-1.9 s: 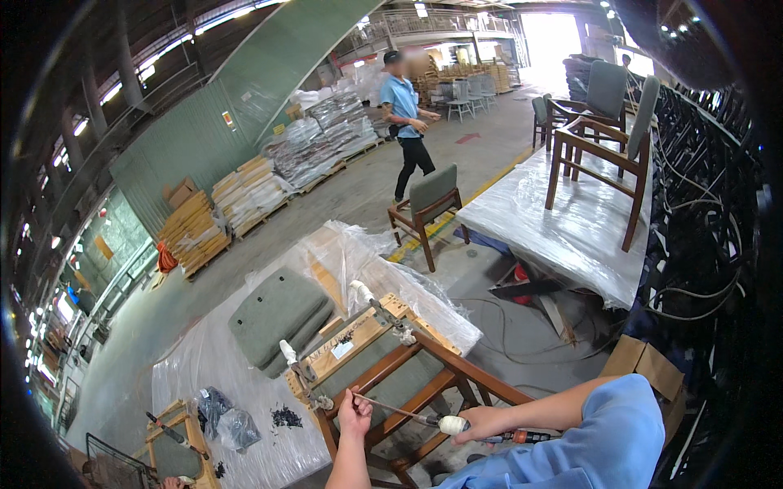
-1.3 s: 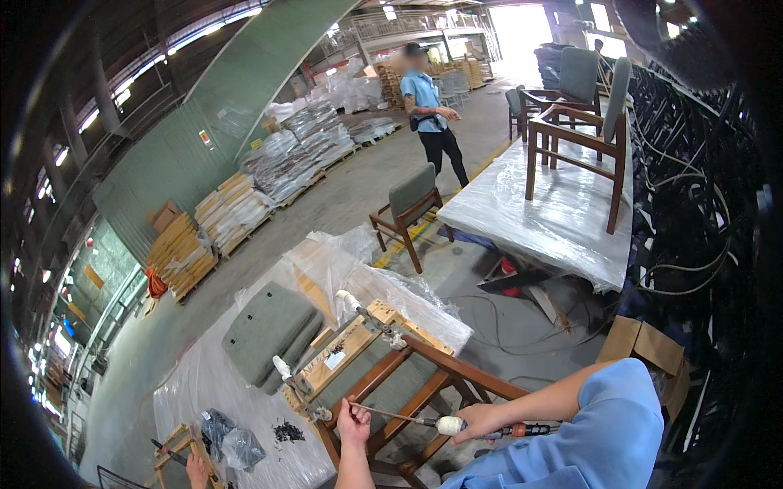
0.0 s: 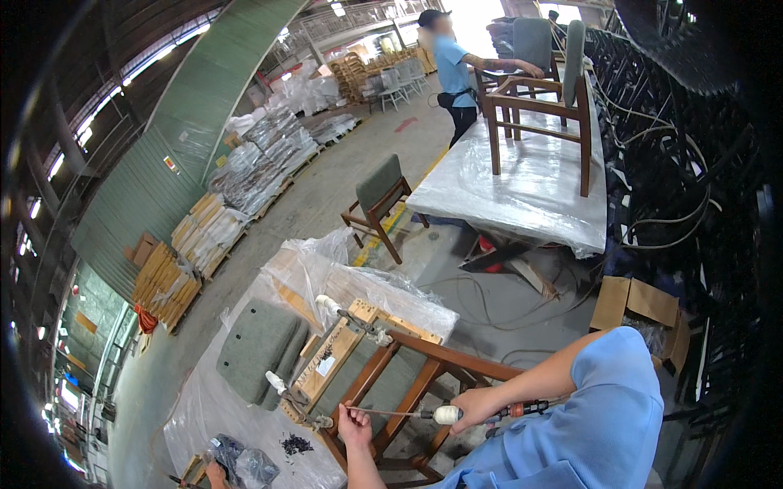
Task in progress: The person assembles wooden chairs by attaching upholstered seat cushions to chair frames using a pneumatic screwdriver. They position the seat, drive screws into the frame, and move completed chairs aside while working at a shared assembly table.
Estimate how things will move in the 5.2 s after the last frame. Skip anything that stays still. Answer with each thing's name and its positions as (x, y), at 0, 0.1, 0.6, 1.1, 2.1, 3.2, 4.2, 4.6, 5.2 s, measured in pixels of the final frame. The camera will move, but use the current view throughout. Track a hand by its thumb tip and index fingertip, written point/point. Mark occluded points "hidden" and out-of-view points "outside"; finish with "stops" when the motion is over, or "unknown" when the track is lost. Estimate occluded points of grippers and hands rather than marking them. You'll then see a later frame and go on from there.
pneumatic screwdriver with long bit and white taped grip: (445, 416) (445, 415) (447, 414) (503, 422) (471, 427) (500, 406) (495, 401) stops
left hand: (337, 406)/(348, 404) (337, 406)/(349, 404) (341, 403)/(353, 402) (387, 398)/(398, 400) (360, 408)/(371, 408) (416, 414)/(421, 415) (428, 415)/(430, 418) (431, 417)/(433, 416) (435, 417)/(436, 415)
right hand: (450, 436)/(462, 424) (450, 435)/(461, 424) (454, 438)/(466, 418) (507, 438)/(509, 423) (489, 442)/(481, 445) (499, 405)/(499, 414) (492, 396)/(499, 408) stops

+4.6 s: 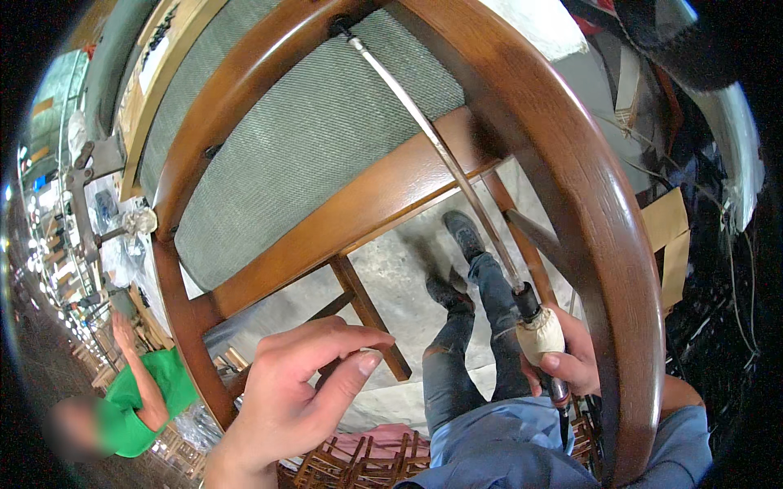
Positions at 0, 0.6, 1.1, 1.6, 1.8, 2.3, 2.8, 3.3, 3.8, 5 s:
pneumatic screwdriver with long bit and white taped grip: (538, 333) (540, 328) (554, 301) (554, 291) (553, 292) (550, 296) (555, 303) (547, 327) (541, 322) (538, 315)
left hand: (375, 359)/(381, 343) (386, 359)/(392, 342) (413, 320)/(416, 308) (415, 310)/(420, 299) (417, 311)/(422, 297) (424, 316)/(429, 301) (435, 326)/(437, 314) (425, 349)/(425, 333) (428, 350)/(426, 335) (401, 337)/(420, 317)
right hand: (548, 363)/(523, 331) (545, 357)/(521, 325) (562, 317)/(540, 310) (559, 309)/(541, 302) (555, 314)/(541, 296) (545, 321)/(536, 299) (557, 329)/(541, 309) (546, 357)/(540, 366) (543, 360)/(531, 349) (539, 354)/(521, 334)

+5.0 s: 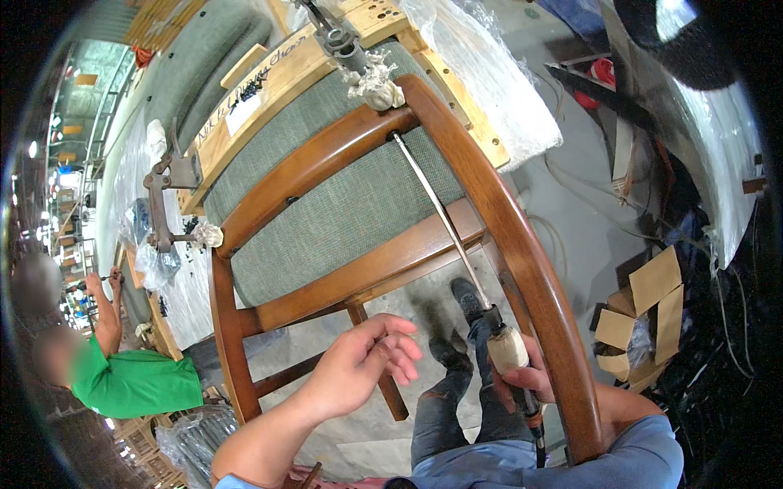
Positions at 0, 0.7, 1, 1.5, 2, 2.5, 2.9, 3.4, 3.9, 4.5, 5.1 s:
pneumatic screwdriver with long bit and white taped grip: (507, 348) (444, 447) (431, 454) (427, 426) (399, 391) (390, 391) (388, 390) (385, 392) (396, 388) (401, 384) (397, 377)
left hand: (399, 348)/(414, 337) (287, 240)/(308, 229) (284, 241)/(303, 224) (290, 241)/(304, 221) (317, 258)/(308, 243) (317, 257)/(307, 243) (317, 256)/(306, 242) (316, 256)/(306, 241) (319, 258)/(306, 244) (350, 280)/(338, 293) (341, 276)/(333, 291)
right hand: (505, 376)/(494, 364) (452, 452)/(446, 424) (439, 460)/(431, 439) (445, 439)/(428, 425) (402, 412)/(395, 394) (395, 413)/(386, 398) (393, 411)/(385, 397) (389, 413)/(382, 397) (403, 409)/(395, 396) (402, 408)/(396, 394) (397, 400)/(389, 382)

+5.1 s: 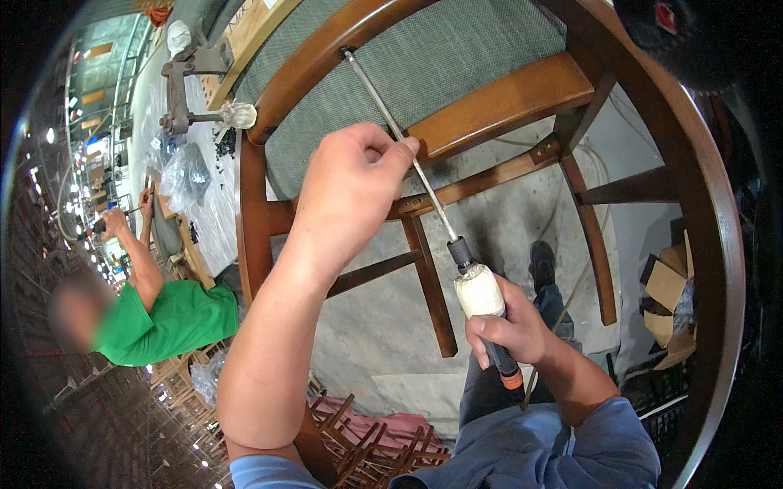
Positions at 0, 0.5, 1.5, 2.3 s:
pneumatic screwdriver with long bit and white taped grip: (478, 291) (491, 322) (513, 348) (480, 330)
left hand: (413, 147)/(399, 170) (317, 103)/(323, 92) (355, 97)/(352, 93) (417, 122)/(383, 71)
right hand: (471, 325)/(461, 301) (484, 354)/(474, 323) (503, 368)/(498, 338) (481, 356)/(466, 340)

